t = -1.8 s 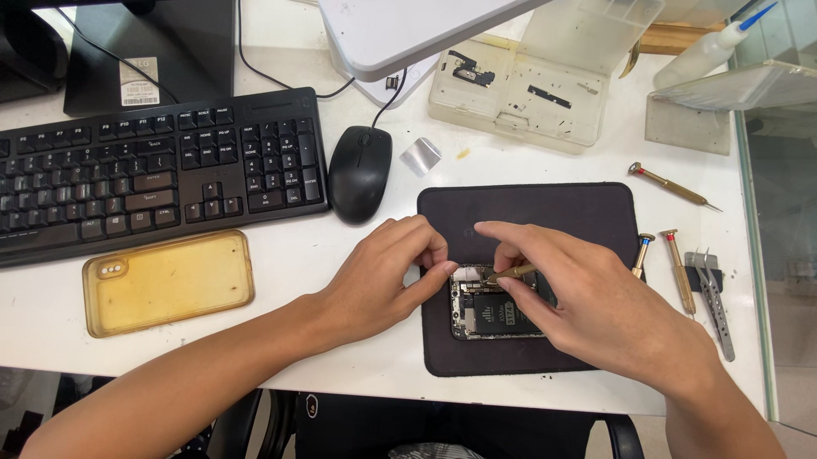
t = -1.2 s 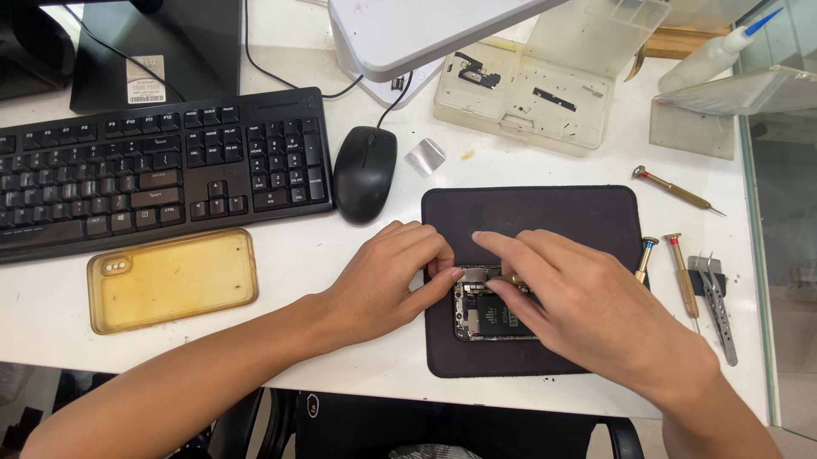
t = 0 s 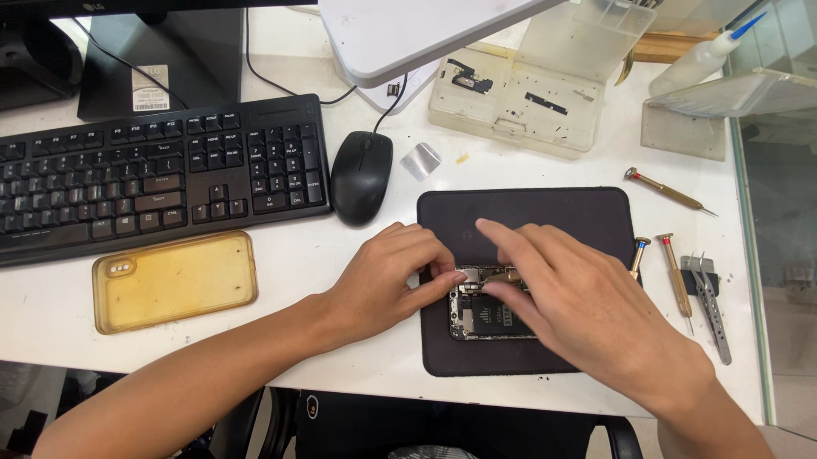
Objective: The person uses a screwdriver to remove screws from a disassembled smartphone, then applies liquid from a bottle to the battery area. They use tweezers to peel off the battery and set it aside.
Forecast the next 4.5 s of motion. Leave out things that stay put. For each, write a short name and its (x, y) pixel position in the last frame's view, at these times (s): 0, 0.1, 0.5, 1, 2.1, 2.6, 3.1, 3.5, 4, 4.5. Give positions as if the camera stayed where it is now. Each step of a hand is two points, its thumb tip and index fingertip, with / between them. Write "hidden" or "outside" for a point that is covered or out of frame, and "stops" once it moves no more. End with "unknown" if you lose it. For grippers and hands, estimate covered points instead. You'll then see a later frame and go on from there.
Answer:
brass precision screwdriver with dark cap: (506, 277) (508, 276) (528, 260) (600, 231) (733, 161) (537, 289) (537, 284) (529, 282) (530, 275) (536, 268)
left hand: (460, 284)/(444, 279) (461, 287)/(450, 278) (465, 290)/(463, 277) (471, 274)/(468, 264) (542, 121)/(536, 112) (451, 285)/(455, 265) (452, 349)/(473, 244) (451, 350)/(474, 235) (448, 351)/(472, 242) (469, 321)/(470, 261)
right hand: (488, 292)/(482, 222) (498, 297)/(478, 231) (517, 281)/(508, 214) (587, 248)/(601, 182) (698, 152)/(769, 97) (526, 292)/(539, 250) (531, 285)/(547, 251) (523, 283)/(535, 253) (525, 276)/(538, 243) (532, 273)/(541, 236)

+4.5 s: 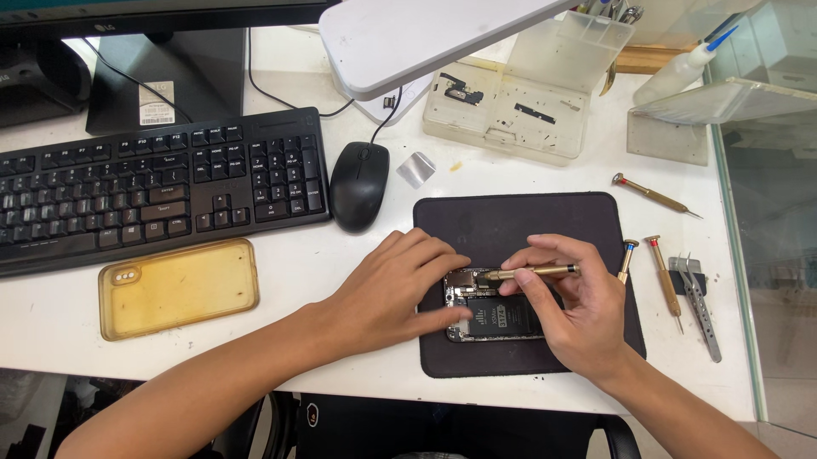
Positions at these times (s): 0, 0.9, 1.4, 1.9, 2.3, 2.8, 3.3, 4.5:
brass precision screwdriver with dark cap: (527, 272) (655, 242) (688, 242) (678, 247) (576, 262) (512, 256) (507, 257) (502, 222)
small silver metal cover plate: (461, 278) hidden hidden hidden (535, 118) stops
left hand: (464, 324)/(464, 266) (540, 118)/(544, 113) (535, 125)/(537, 120) (528, 121)/(532, 100) (455, 340)/(459, 249) (456, 353)/(452, 265) stops
right hand: (523, 277)/(531, 241) (654, 235)/(695, 206) (687, 235)/(731, 214) (677, 238)/(719, 215) (567, 264)/(590, 222) (500, 265)/(516, 220) (497, 266)/(511, 222) (497, 217)/(495, 178)

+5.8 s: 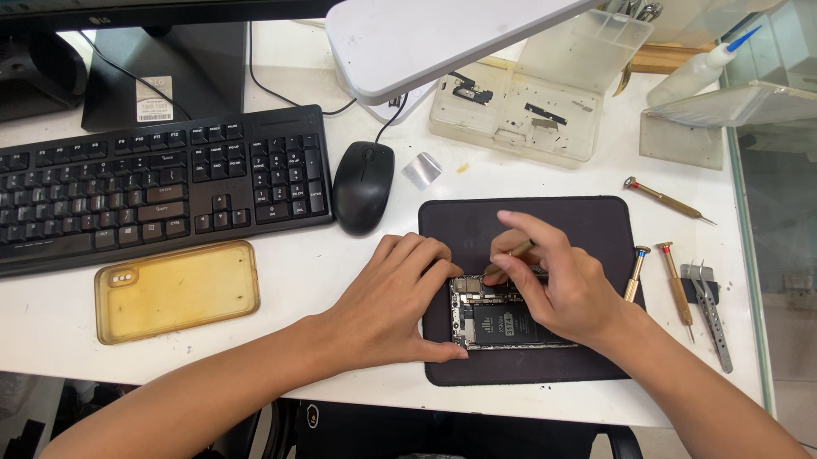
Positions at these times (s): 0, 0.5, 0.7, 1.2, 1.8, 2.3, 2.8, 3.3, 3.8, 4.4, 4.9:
brass precision screwdriver with dark cap: (508, 259) (509, 238) (509, 234) (508, 234) (506, 232) (510, 240) (528, 228) (519, 320) (504, 331) (518, 319) (513, 321)
right hand: (501, 264)/(509, 218) (507, 234)/(506, 186) (506, 227)/(502, 182) (506, 223)/(501, 183) (502, 221)/(497, 184) (503, 237)/(502, 188) (528, 213)/(530, 169) (496, 309)/(485, 290) (505, 312)/(488, 292) (501, 309)/(486, 289) (492, 309)/(481, 291)

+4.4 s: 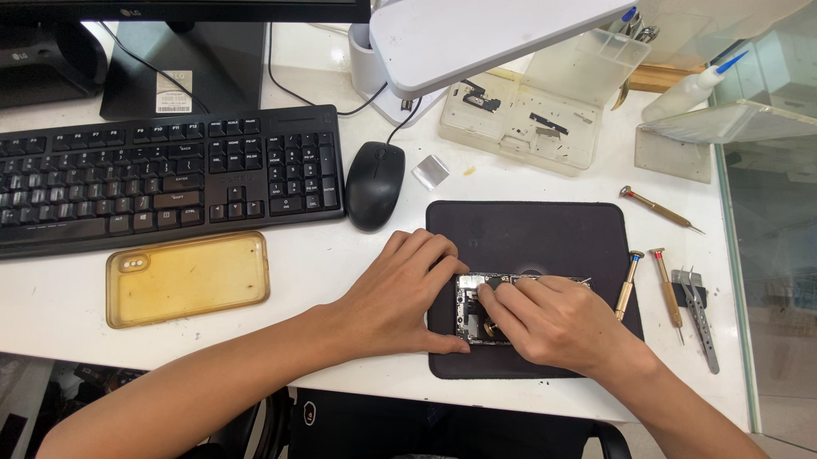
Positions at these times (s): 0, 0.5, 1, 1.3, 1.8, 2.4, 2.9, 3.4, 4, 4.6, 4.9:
brass precision screwdriver with dark cap: (521, 314) (516, 316) (526, 304) (565, 277) (546, 66) (587, 121) (537, 323) (516, 334) (538, 331) (546, 317) (535, 296)
dual-lens camera module: (472, 282) (472, 282) (476, 285) (502, 264) (501, 84) stops
right hand: (504, 305)/(491, 285) (496, 303)/(487, 286) (494, 300)/(497, 287) (521, 265)/(523, 261) (521, 81)/(531, 94) (565, 118)/(563, 116) (512, 303)/(502, 286) (495, 319)/(484, 289) (511, 311)/(503, 287) (506, 302)/(511, 280) (501, 282)/(508, 262)

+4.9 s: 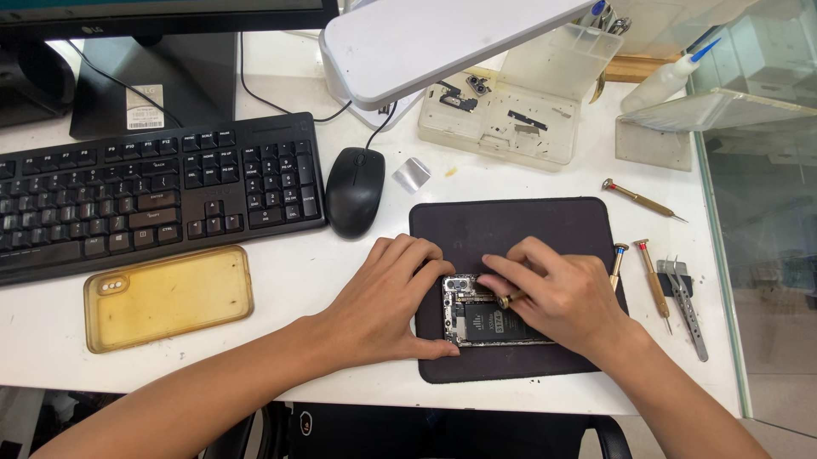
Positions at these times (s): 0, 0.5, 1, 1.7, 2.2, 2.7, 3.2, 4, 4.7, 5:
brass precision screwdriver with dark cap: (517, 297) (529, 291) (508, 316) (514, 339) (500, 333) (522, 321) (510, 306) stops
right hand: (483, 285)/(488, 265) (492, 285)/(495, 262) (481, 298)/(478, 289) (487, 316)/(478, 299) (469, 314)/(469, 300) (496, 307)/(493, 297) (496, 318)/(494, 296) stops

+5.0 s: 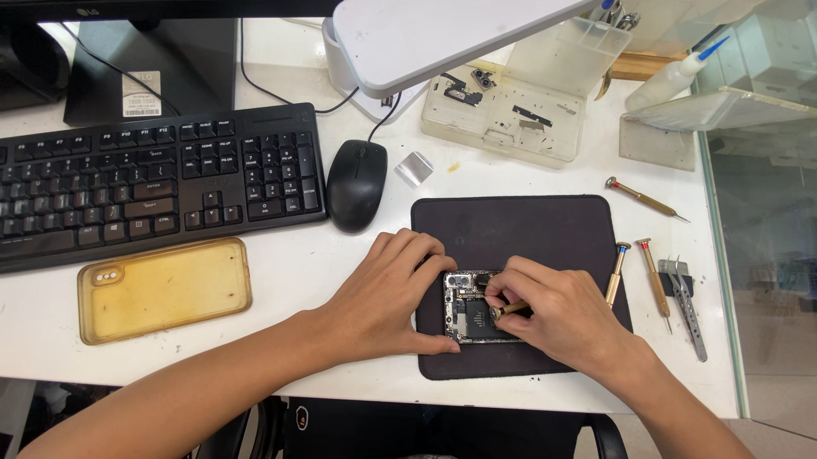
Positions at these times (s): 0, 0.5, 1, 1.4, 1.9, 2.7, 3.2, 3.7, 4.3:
brass precision screwdriver with dark cap: (513, 307) (511, 306) (529, 320) (520, 308) (516, 302) (513, 306) (521, 326) (585, 322) (636, 323)
right hand: (499, 317)/(499, 298) (497, 318)/(497, 297) (502, 305)/(503, 293) (505, 311)/(501, 295) (505, 314)/(498, 294) (507, 321)/(499, 296) (500, 311)/(499, 297) (553, 302)/(551, 284) (615, 315)/(621, 298)

